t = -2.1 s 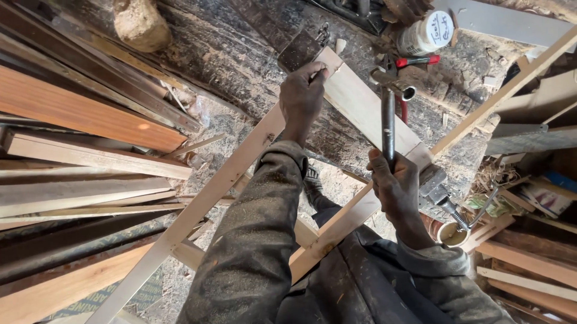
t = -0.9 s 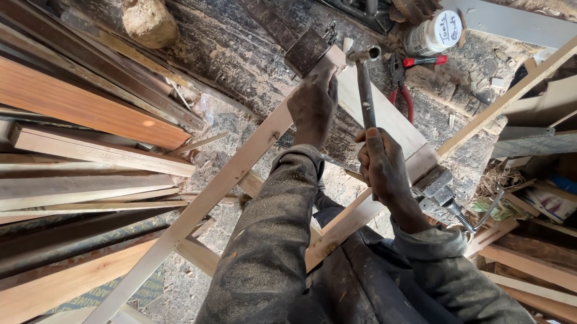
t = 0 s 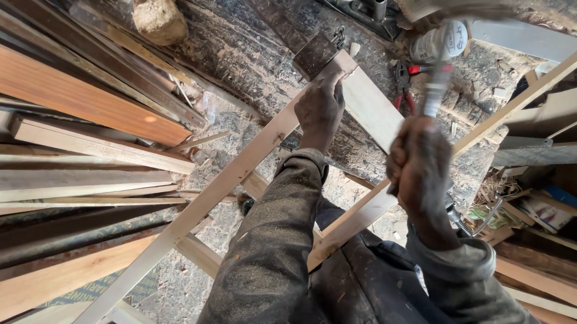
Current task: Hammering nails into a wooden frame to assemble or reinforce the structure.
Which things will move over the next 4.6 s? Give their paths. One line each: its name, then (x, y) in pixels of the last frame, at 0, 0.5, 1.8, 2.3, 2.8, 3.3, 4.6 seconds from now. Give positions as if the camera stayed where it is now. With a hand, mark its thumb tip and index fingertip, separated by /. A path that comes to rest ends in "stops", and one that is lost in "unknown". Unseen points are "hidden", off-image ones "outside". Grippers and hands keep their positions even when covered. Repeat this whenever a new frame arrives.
metal hammer with tubular head: (435, 90) (519, 138) (420, 130) (406, 125) (418, 126) (433, 132) (419, 113)
left hand: (339, 83)/(342, 76) (299, 87)/(301, 86) (321, 113)/(354, 119) (341, 142)/(365, 157) (347, 146)/(370, 132) (367, 154)/(371, 142) (337, 78)/(340, 70)
right hand: (430, 119)/(401, 137) (473, 161)/(441, 154) (383, 171)/(382, 170) (371, 172)/(370, 171) (374, 172)/(375, 172) (391, 160)/(384, 166) (391, 148)/(377, 155)

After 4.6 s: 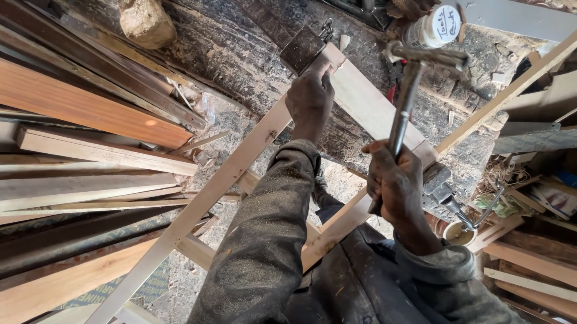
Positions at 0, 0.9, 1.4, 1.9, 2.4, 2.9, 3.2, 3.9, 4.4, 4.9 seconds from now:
metal hammer with tubular head: (403, 106) (413, 76) (525, 111) (475, 195) (404, 173) (396, 179) (396, 190) (401, 221) (448, 221) (482, 232)
left hand: (326, 74)/(329, 66) (328, 79)/(331, 72) (237, 119)/(223, 148) (239, 139)/(230, 163) (245, 155)/(242, 157) (213, 136)/(235, 149) (320, 198)/(335, 205) (371, 242)/(380, 217) (398, 249)/(405, 239) (411, 167)/(416, 160)
right hand: (376, 143)/(365, 151) (410, 112)/(385, 130) (483, 148)/(451, 135) (444, 209)/(396, 172) (394, 210)/(389, 230) (385, 211)/(383, 221) (377, 242)/(380, 233) (385, 259)/(385, 254) (411, 252)/(406, 252) (452, 256)/(439, 260)

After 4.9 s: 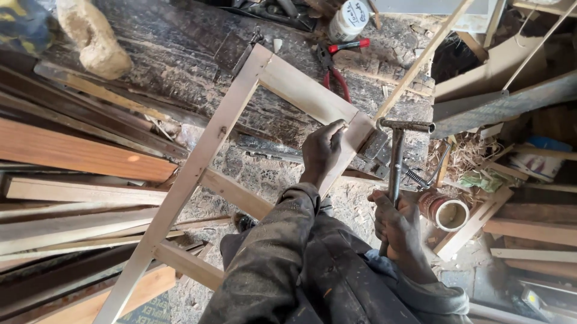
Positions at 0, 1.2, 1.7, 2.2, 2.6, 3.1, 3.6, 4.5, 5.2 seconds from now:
metal hammer with tubular head: (397, 162) (377, 163) (376, 161) (378, 167) (460, 210) (374, 175) (368, 151) (358, 164) (376, 159)
left hand: (343, 130)/(346, 123) (343, 137)/(348, 131) (342, 140)/(348, 132) (342, 139)/(347, 132) (340, 134)/(341, 126) (320, 156)/(317, 173) (315, 154)/(317, 169) (334, 183)/(335, 156) (333, 174)/(345, 169)
right hand: (376, 190)/(370, 199) (382, 186)/(364, 203) (381, 186)/(364, 202) (378, 187)/(369, 213) (417, 217)/(394, 219) (382, 179)/(374, 193) (373, 175)/(369, 204) (338, 195)/(343, 191) (354, 187)/(350, 191)

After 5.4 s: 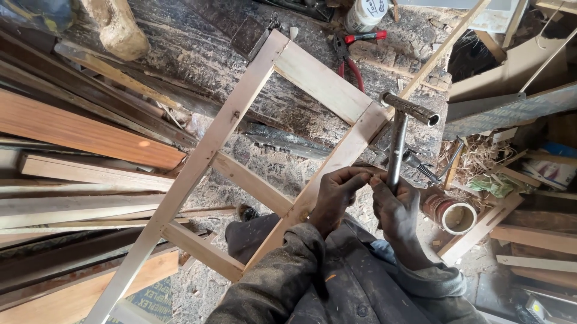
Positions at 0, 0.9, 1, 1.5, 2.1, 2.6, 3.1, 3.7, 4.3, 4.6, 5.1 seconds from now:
metal hammer with tubular head: (397, 146) (417, 153) (417, 152) (409, 145) (424, 137) (432, 156) (387, 144) (379, 150) (393, 170) (416, 190) (409, 176)
left hand: (369, 174)/(371, 170) (363, 116)/(367, 109) (363, 118)/(367, 111) (363, 119)/(365, 112) (363, 122)/(368, 114) (347, 114)/(346, 111) (332, 145)/(327, 164) (316, 151)/(320, 161) (215, 72)/(208, 67) (230, 52)/(227, 57) (223, 97)/(231, 103)
right hand: (375, 177)/(370, 181) (394, 178)/(388, 187) (394, 178)/(388, 186) (393, 172)/(384, 182) (407, 170)/(391, 178) (420, 166)/(398, 187) (386, 177)/(396, 168) (379, 175)/(372, 202) (393, 195)/(385, 219) (414, 214)/(406, 237) (407, 203)/(396, 223)

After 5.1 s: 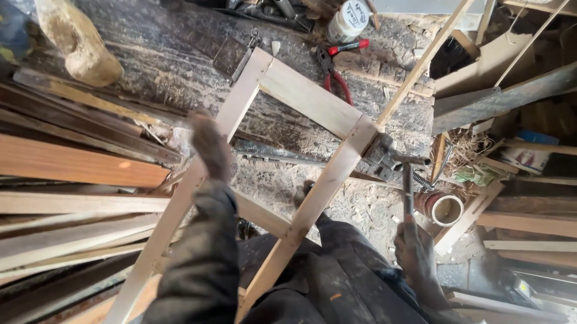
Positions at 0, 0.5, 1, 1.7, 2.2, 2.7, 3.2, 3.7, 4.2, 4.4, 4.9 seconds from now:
metal hammer with tubular head: (408, 189) (422, 183) (406, 178) (382, 160) (373, 161) (410, 163) (402, 175) (392, 156) (484, 162) (385, 160) (402, 174)
thin metal nail punch: hidden hidden (349, 143) (346, 142) (347, 140) (348, 139) (350, 138) (351, 137) (351, 135) (350, 133) (321, 120)
left hand: (210, 121)/(219, 127) (341, 156)/(336, 157) (341, 156)/(337, 155) (342, 153)/(337, 155) (342, 154)/(337, 154) (339, 150)/(336, 153) (346, 147)/(341, 146) (346, 148)/(340, 148) (348, 146)/(342, 149) (349, 146)/(341, 150) (313, 127)/(311, 134)
right hand: (408, 217)/(398, 238) (423, 209)/(404, 227) (409, 204)/(391, 225) (384, 190)/(373, 206) (382, 187)/(374, 212) (406, 190)/(392, 216) (405, 201)/(389, 220) (397, 184)/(382, 207) (444, 198)/(416, 213) (407, 192)/(392, 210) (405, 201)/(391, 221)

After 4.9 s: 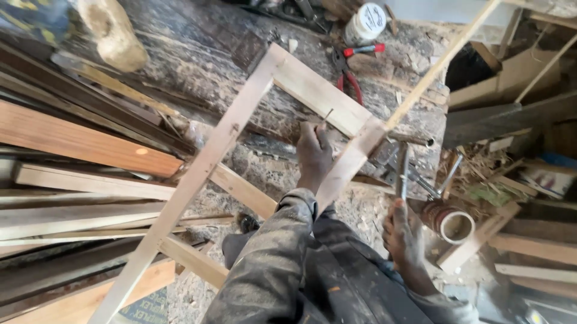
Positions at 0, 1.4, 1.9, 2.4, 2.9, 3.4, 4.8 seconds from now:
metal hammer with tubular head: (402, 173) (292, 92) (307, 99) (325, 132) (314, 76) (298, 79) (200, 58)
thin metal nail punch: (327, 115) (263, 77) (261, 81) (268, 70) (267, 71) (268, 70) hidden
left hand: (319, 122)/(317, 128) (260, 86)/(254, 90) (257, 84)/(252, 90) (266, 80)/(261, 84) (264, 78)/(259, 83) (264, 78)/(259, 84) (172, 70)/(190, 80)
right hand: (402, 199)/(388, 218) (291, 111)/(295, 130) (303, 119)/(303, 144) (325, 153)/(317, 175) (310, 104)/(306, 128) (298, 99)/(298, 122) (192, 84)/(193, 59)

